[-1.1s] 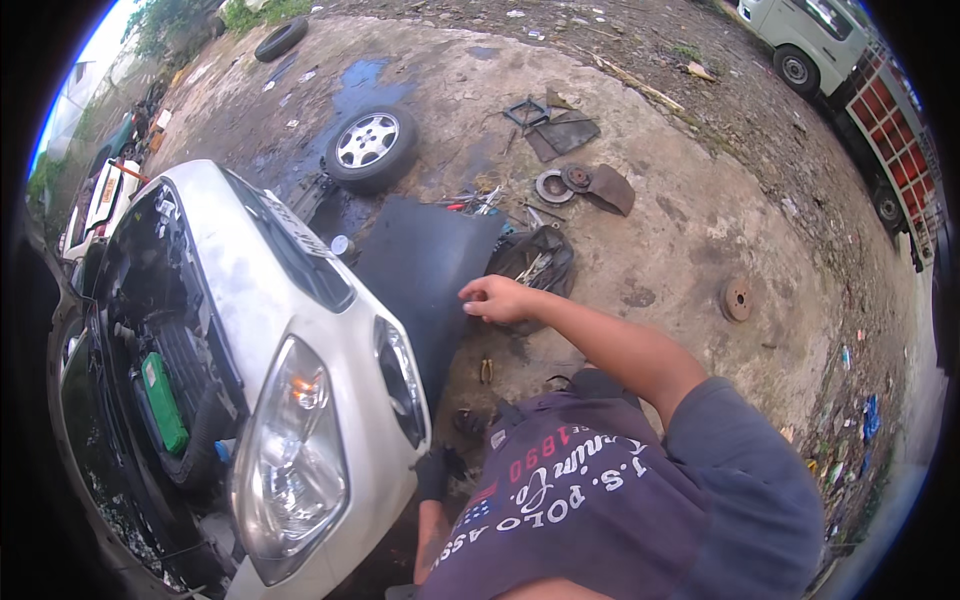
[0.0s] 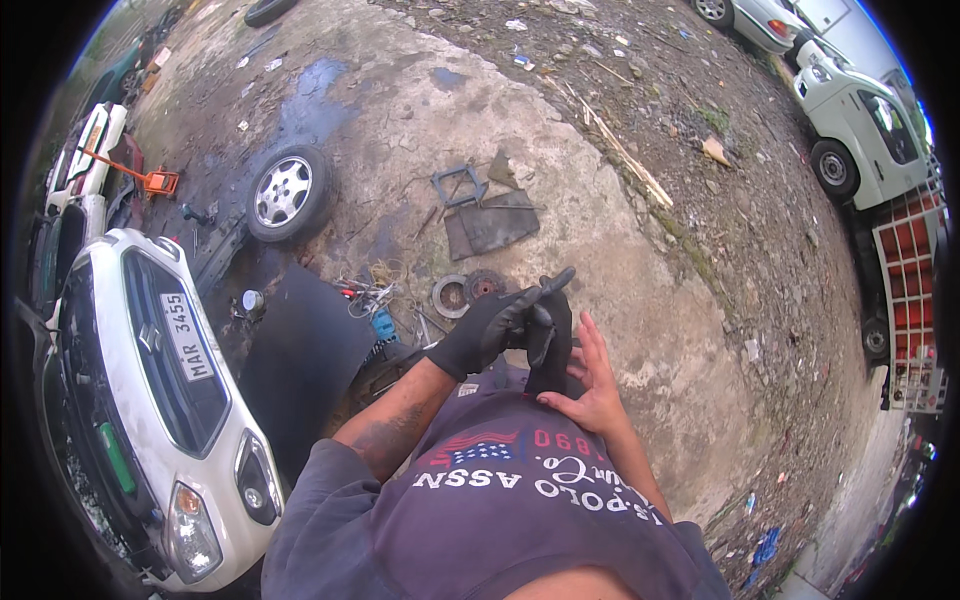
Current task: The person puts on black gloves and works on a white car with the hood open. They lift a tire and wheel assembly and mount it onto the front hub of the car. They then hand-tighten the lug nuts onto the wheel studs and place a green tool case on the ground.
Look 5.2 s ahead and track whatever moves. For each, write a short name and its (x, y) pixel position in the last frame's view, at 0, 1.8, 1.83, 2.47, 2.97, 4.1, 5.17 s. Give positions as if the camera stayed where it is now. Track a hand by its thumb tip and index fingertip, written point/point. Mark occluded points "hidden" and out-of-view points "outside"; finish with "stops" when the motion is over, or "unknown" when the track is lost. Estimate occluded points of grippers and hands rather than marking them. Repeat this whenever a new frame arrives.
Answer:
left hand: (528, 290)/(542, 320) (328, 14)/(337, 19) (323, 18)/(332, 22) (233, 65)/(237, 69) (193, 84)/(198, 88) (135, 151)/(135, 157) (144, 171)/(149, 176)
right hand: (543, 402)/(576, 324) (330, 1)/outside (323, 5)/(322, 3) (235, 74)/(233, 78) (191, 100)/(190, 107) (134, 169)/(133, 179) (110, 164)/(114, 176)

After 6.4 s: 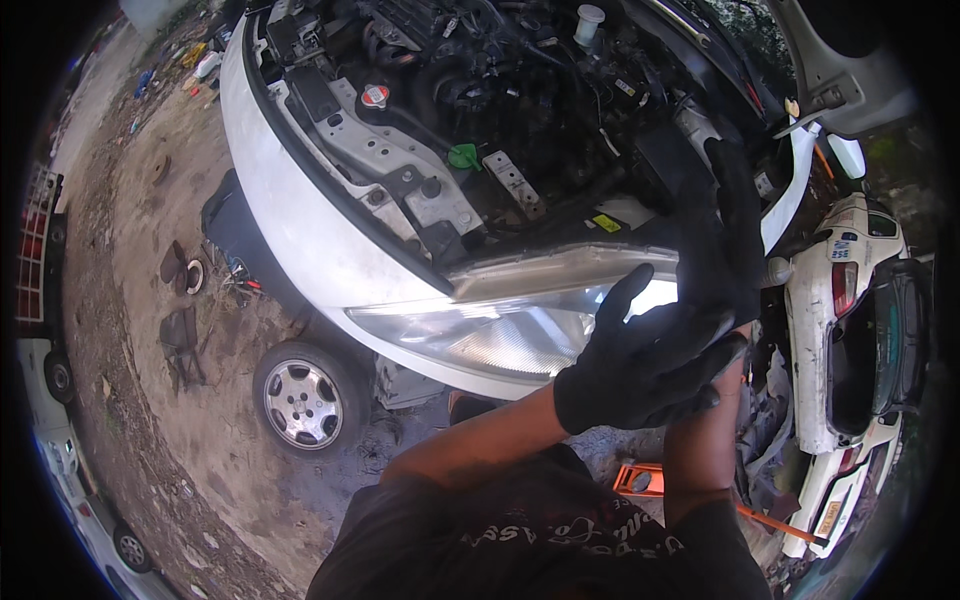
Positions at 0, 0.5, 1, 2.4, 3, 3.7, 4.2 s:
left hand: (707, 387)/(730, 352) (675, 206)/(669, 180) (681, 216)/(645, 174) (703, 220)/(708, 195) (405, 57)/(401, 41) (410, 128)/(416, 114) (395, 110)/(392, 106)
right hand: (685, 193)/(715, 150) (644, 85)/(659, 43) (657, 149)/(654, 101) (827, 145)/(790, 109) (590, 115)/(578, 86) (661, 184)/(641, 126) (718, 186)/(737, 147)

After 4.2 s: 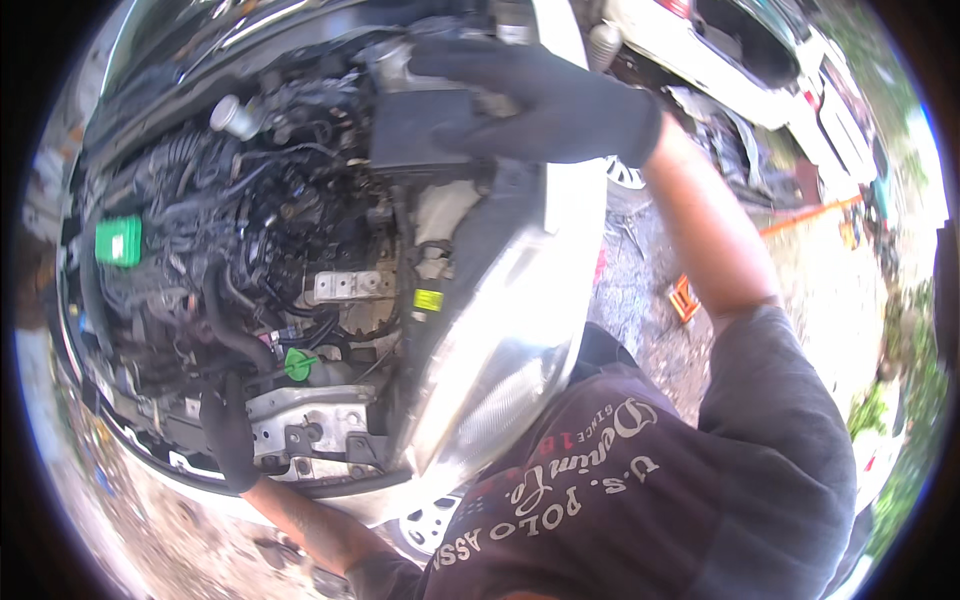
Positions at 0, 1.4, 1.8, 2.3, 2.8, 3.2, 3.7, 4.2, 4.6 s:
red rag: hidden (590, 243) (590, 243) (590, 243) (590, 243) (587, 246) (584, 250) (532, 305) (551, 487)
left hand: (229, 384)/(225, 376) (424, 216)/(369, 197) (428, 198)/(384, 203) (511, 190)/(473, 179) (599, 213)/(588, 205) (510, 190)/(494, 190) (546, 221)/(530, 214) (550, 293)/(540, 296) (587, 469)/(584, 487)
right hand: (470, 138)/(442, 67) (739, 323)/(731, 325) (734, 291)/(726, 293) (723, 238)/(717, 240) (660, 203)/(652, 199) (595, 230)/(573, 217) (567, 238)/(564, 237) (537, 255)/(531, 257) (534, 262)/(528, 251)

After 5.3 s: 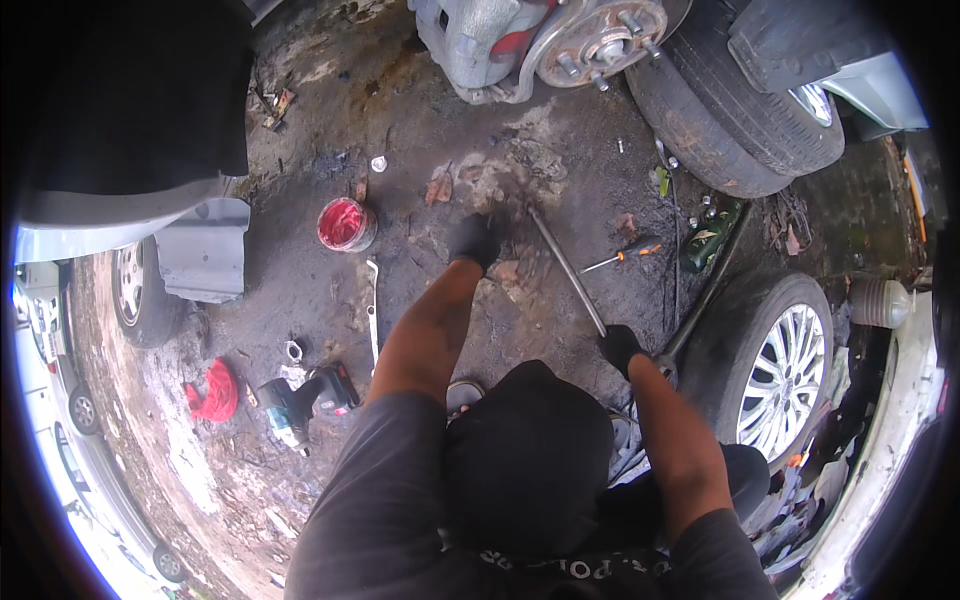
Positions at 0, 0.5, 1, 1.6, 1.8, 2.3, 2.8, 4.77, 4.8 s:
long steel socket bar: (569, 273) (422, 349) (374, 391) (357, 506) (357, 506) (357, 506) (357, 506) hidden hidden
orange and black screwdriver: (624, 255) (624, 255) (624, 255) (624, 255) (624, 255) (624, 255) (624, 255) (675, 211) (678, 211)
left hand: (502, 229)/(484, 229) (496, 325)/(489, 316) (396, 406)/(387, 402) (391, 406)/(374, 397) (385, 350)/(372, 346) (389, 353)/(378, 358) (384, 362)/(373, 369) (681, 226)/(657, 219) (685, 228)/(661, 222)
right hand: (595, 336)/(596, 338) (547, 330)/(548, 325) (642, 266)/(636, 243) (694, 289)/(698, 272) (687, 289)/(690, 272) (677, 303)/(680, 287) (656, 301)/(658, 283) (743, 309)/(751, 296) (743, 309)/(751, 296)

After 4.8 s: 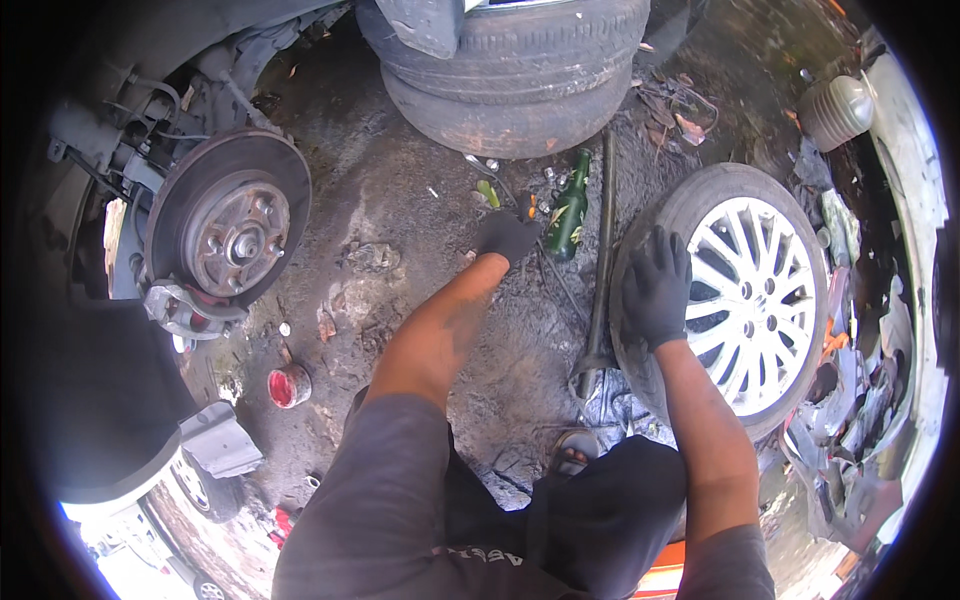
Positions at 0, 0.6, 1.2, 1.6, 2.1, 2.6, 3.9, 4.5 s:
orange and black screwdriver: (531, 207) (577, 214) (593, 199) stops
left hand: (536, 224)/(516, 233) (591, 249)/(581, 232) (145, 296)/(163, 287) (160, 297)/(165, 282) (175, 286)/(172, 277) (147, 263)/(134, 261) (151, 287)/(136, 256) (156, 259)/(158, 257)
right hand: (635, 272)/(638, 252) (641, 271)/(642, 253) (642, 266)/(643, 248) (641, 268)/(645, 246) (649, 265)/(652, 241) (641, 263)/(643, 242) (639, 270)/(645, 242) (316, 139)/(312, 102)

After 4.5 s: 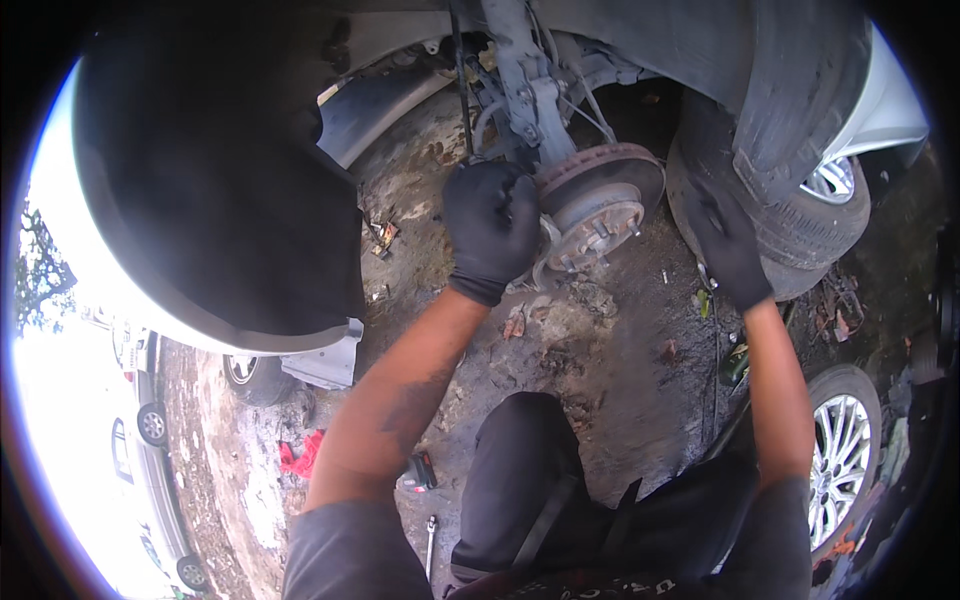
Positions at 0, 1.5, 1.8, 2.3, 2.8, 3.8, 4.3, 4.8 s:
tire on multi-spoke silver wheel: (834, 457) (834, 457) (834, 457) (834, 457) (812, 482) (805, 474) (799, 475) (782, 562)
left hand: (525, 186)/(522, 184) (544, 175)/(542, 172) (543, 179)/(541, 179) (549, 176)/(548, 170) (512, 170)/(521, 159) (453, 177)/(453, 152) (454, 504)/(464, 475) outside
right hand: (691, 211)/(697, 180) (568, 113)/(588, 119) (570, 115)/(590, 124) (663, 126)/(660, 105) (793, 499)/(797, 510) (782, 498)/(785, 507) (778, 491)/(779, 497) (819, 554)/(811, 548)

